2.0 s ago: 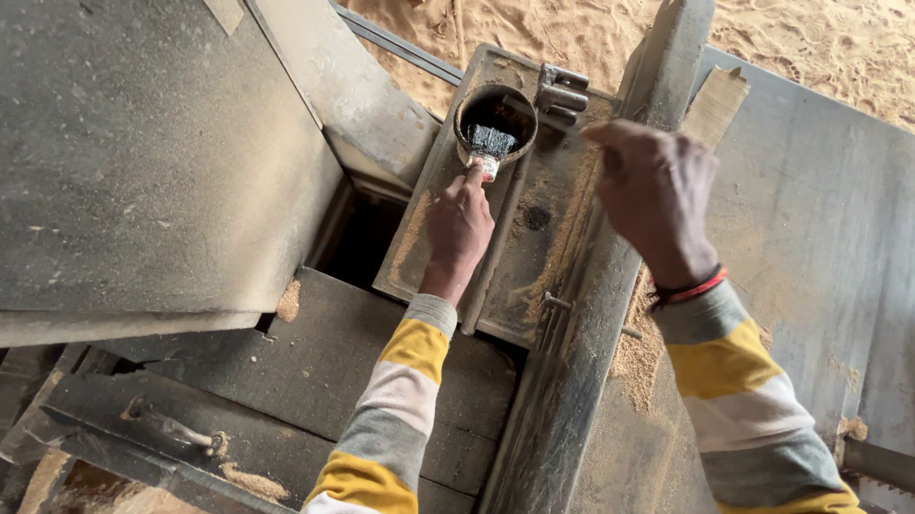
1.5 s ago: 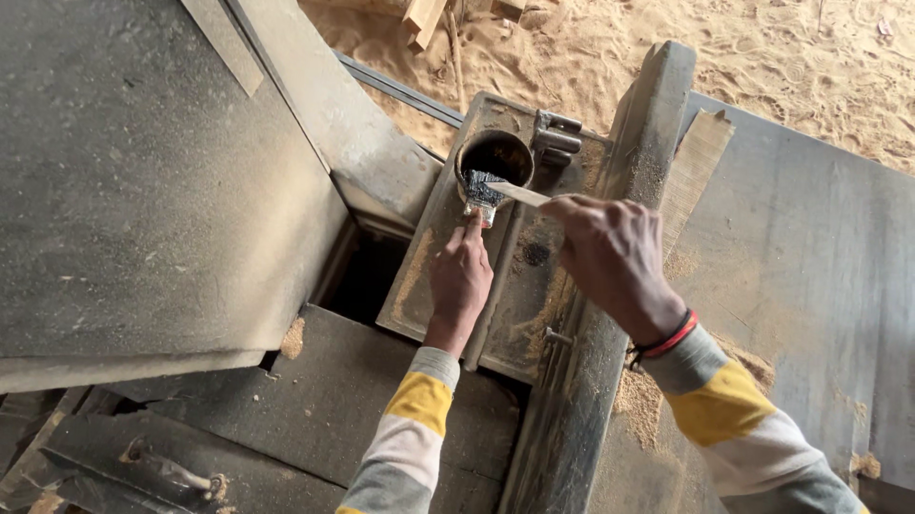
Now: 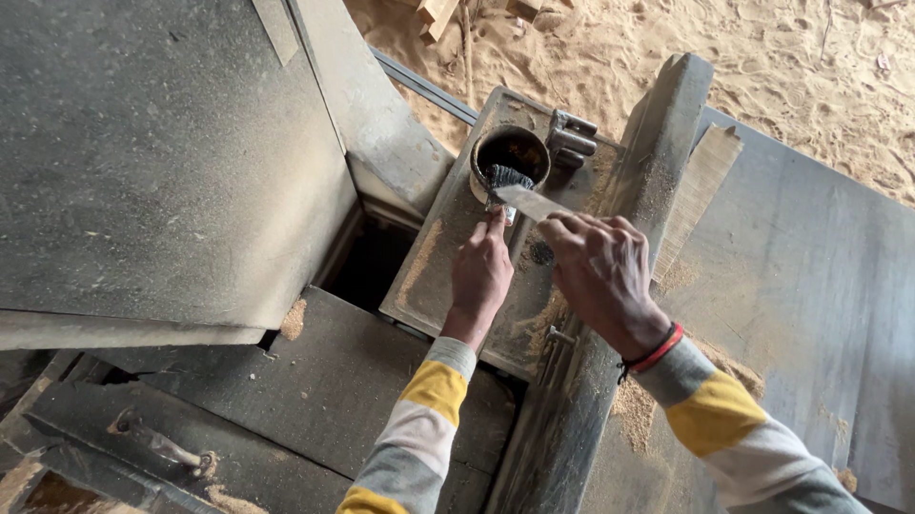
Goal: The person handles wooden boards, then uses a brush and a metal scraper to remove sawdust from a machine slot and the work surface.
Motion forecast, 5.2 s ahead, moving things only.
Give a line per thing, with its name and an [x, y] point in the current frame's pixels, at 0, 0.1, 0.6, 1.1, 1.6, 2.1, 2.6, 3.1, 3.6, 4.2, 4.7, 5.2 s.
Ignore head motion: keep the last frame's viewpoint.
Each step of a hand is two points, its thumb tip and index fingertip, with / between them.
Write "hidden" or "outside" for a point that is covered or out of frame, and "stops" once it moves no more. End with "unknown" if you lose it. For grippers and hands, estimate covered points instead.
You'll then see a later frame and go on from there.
flat metal scraper blade: [545, 210] [542, 207] [525, 181] [555, 208] [553, 203] [555, 203] [580, 212] [619, 243] [600, 226] [539, 250] [537, 224] [539, 212]
left hand: [500, 235]/[497, 208] [499, 235]/[496, 207] [501, 232]/[498, 206] [503, 240]/[496, 204] [503, 240]/[496, 205] [506, 247]/[497, 217] [498, 236]/[491, 211] [497, 236]/[480, 203] [502, 222]/[502, 227] [507, 222]/[506, 218] [511, 217]/[509, 212] [512, 220]/[497, 208]
right hand: [566, 237]/[545, 224] [563, 237]/[543, 222] [557, 186]/[539, 185] [591, 230]/[566, 224] [588, 237]/[563, 218] [580, 230]/[559, 212] [618, 231]/[620, 208] [650, 283]/[639, 265] [619, 266]/[601, 229] [541, 289]/[548, 254] [541, 262]/[541, 236] [540, 249]/[534, 231]

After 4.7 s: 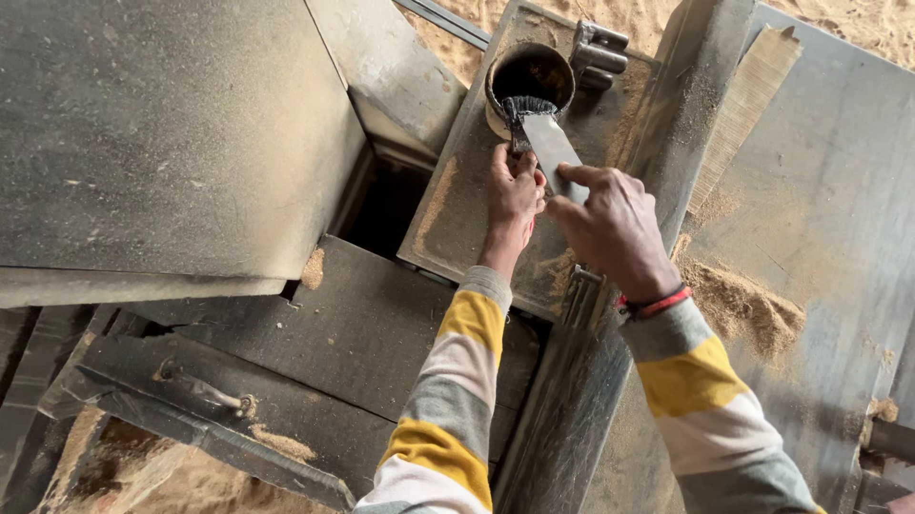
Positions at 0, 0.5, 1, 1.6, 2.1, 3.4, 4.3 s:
red-handled paintbrush: [520, 140] [524, 148] [521, 144] [520, 146] [520, 145] [511, 145] [565, 183]
flat metal scraper blade: [558, 158] [560, 145] [558, 177] [550, 145] [595, 158] [616, 213] [611, 218]
left hand: [530, 153]/[528, 147] [531, 156]/[515, 143] [533, 165]/[521, 144] [531, 154]/[527, 150] [523, 152]/[524, 151] [506, 150]/[507, 163] [600, 208]/[573, 201]
right hand: [562, 200]/[562, 171] [560, 186]/[554, 167] [566, 227]/[568, 187] [561, 190]/[560, 158] [608, 155]/[579, 147] [648, 247]/[629, 237] [613, 254]/[604, 239]

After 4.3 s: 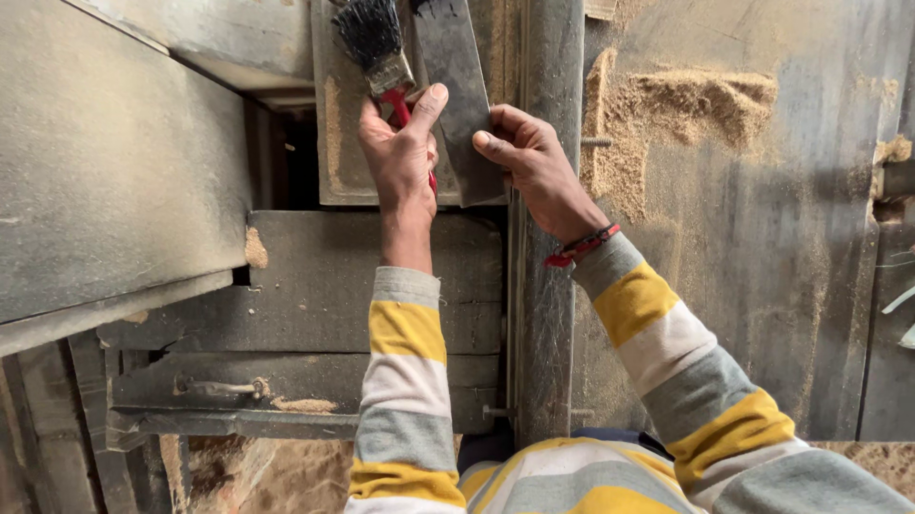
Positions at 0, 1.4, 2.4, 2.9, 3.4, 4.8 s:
red-handled paintbrush: [389, 76] [374, 94] [411, 117] [400, 123] [388, 130] [380, 108]
flat metal scraper blade: [459, 93] [445, 123] [473, 142] [463, 160] [455, 154] [447, 116]
left hand: [439, 88]/[414, 92] [424, 102]/[398, 109] [437, 102]/[414, 115] [413, 106]/[412, 142] [418, 109]/[390, 114] [426, 108]/[406, 112]
right hand: [476, 135]/[466, 121] [515, 74]/[527, 17] [498, 100]/[494, 112] unknown

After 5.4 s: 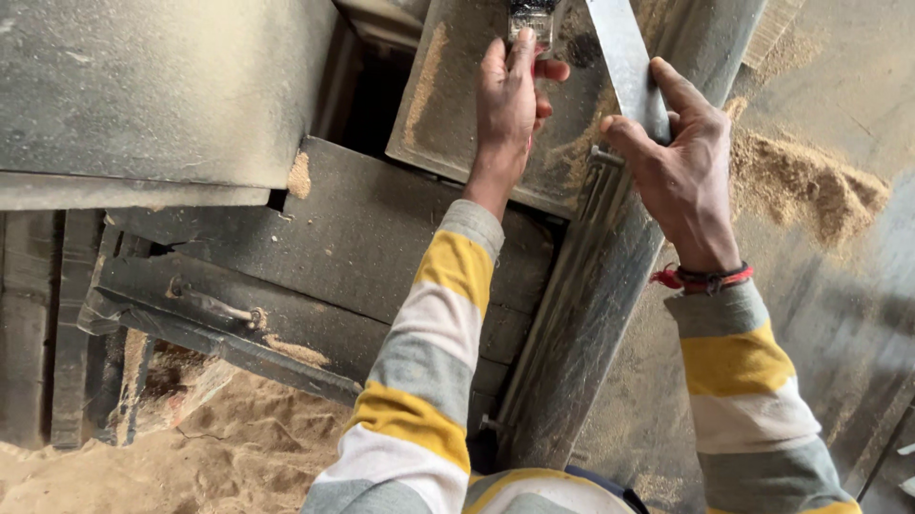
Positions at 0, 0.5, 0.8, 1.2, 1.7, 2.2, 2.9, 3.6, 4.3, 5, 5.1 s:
red-handled paintbrush: [530, 31] [529, 7] outside outside outside [526, 79] [508, 51] [489, 51] [469, 71] [497, 130] [519, 131]
flat metal scraper blade: [628, 60] [573, 27] [562, 24] outside outside [611, 87] outside [559, 36] [570, 50] [603, 46] [601, 44]
left hand: [522, 32]/[541, 48] outside/[538, 17] [516, 1]/[541, 13] outside/[542, 2] [506, 8]/[525, 16] [510, 78]/[529, 94] [487, 52]/[508, 69] [468, 55]/[492, 72] [451, 73]/[472, 93] [485, 136]/[499, 138] [506, 137]/[519, 133]
right hand: [611, 120]/[664, 52] [561, 86]/[595, 29] [551, 73]/[586, 23] [547, 38]/outside [575, 46]/outside [624, 142]/[602, 100] [608, 39]/outside [570, 83]/[590, 23] [568, 127]/[605, 55] [604, 135]/[627, 69] [602, 134]/[619, 71]

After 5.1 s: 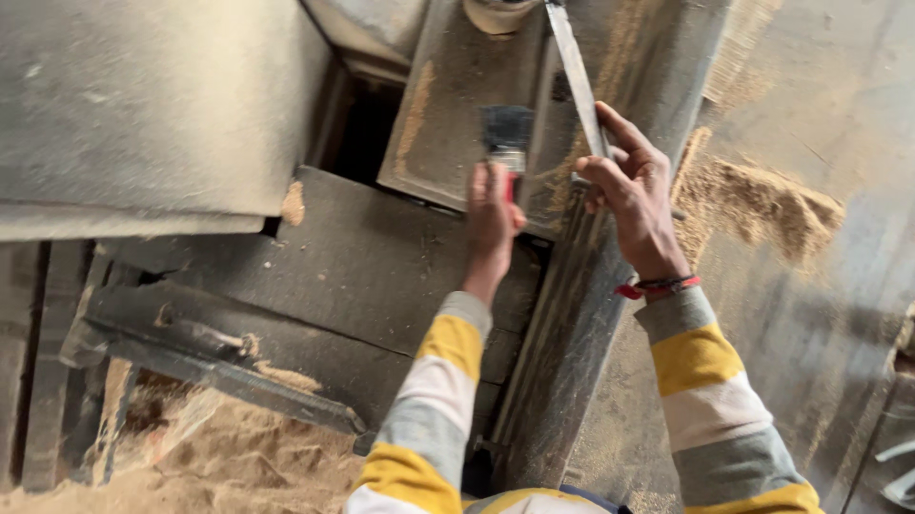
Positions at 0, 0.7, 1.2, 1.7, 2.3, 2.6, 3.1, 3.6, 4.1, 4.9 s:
red-handled paintbrush: [506, 160] [484, 149] [544, 165] [652, 215] [664, 224] [649, 213] [553, 46] outside outside [515, 12]
flat metal scraper blade: [579, 83] [542, 164] [744, 231] [849, 291] [780, 214] [803, 208] [744, 105] outside outside outside
left hand: [494, 165]/[507, 161] [482, 161]/[493, 162] [536, 176]/[550, 185] [650, 231]/[649, 237] [664, 234]/[654, 247] [649, 224]/[635, 240] [552, 54]/[560, 69] [528, 5]/[532, 16] [535, 19]/[514, 2] [527, 15]/[533, 24]
right hand: [583, 164]/[597, 107] [549, 219]/[560, 166] [705, 281]/[759, 254] [792, 317]/[860, 315] [761, 261]/[818, 226] [774, 250]/[824, 214] [738, 194]/[764, 118] [620, 53]/outside [582, 45]/[606, 4] [584, 27]/[567, 28]

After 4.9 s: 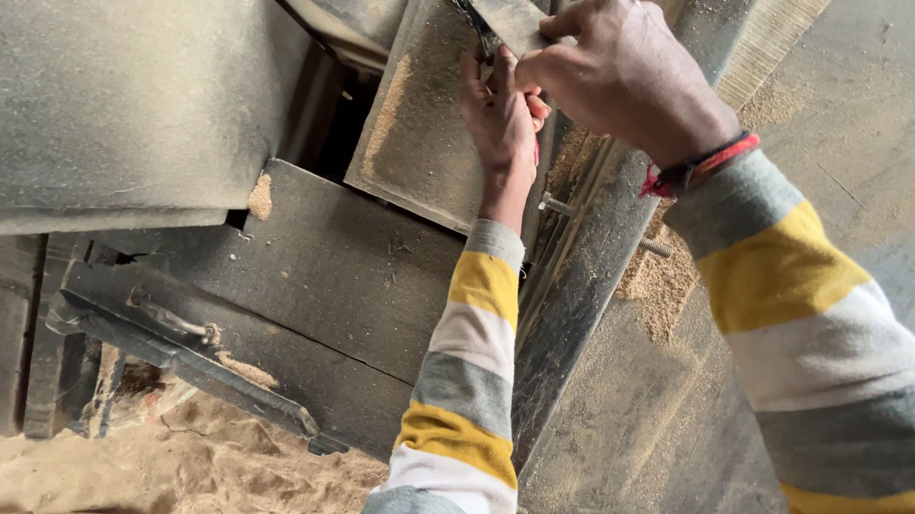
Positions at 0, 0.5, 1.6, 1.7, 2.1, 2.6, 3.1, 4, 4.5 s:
red-handled paintbrush: [490, 44] [506, 38] [516, 48] [514, 48] [506, 51] [499, 48] [492, 57] [459, 51] [563, 183]
flat metal scraper blade: [518, 24] [565, 17] [557, 27] [560, 40] [531, 58] [525, 38] [634, 54] [556, 112] [738, 251]
left hand: [503, 48]/[512, 57] [501, 44]/[515, 55] [517, 57]/[529, 63] [516, 53]/[528, 60] [512, 58]/[523, 42] [510, 60]/[525, 59] [486, 69]/[504, 70] [444, 59]/[467, 72] [567, 198]/[566, 207]
right hand: [537, 82]/[520, 80] [568, 56]/[561, 9] [564, 85]/[567, 49] [573, 105]/[582, 59] [538, 122]/[557, 66] [534, 91]/[555, 51] [655, 42]/[594, 51] [587, 108]/[565, 115] [730, 308]/[721, 269]

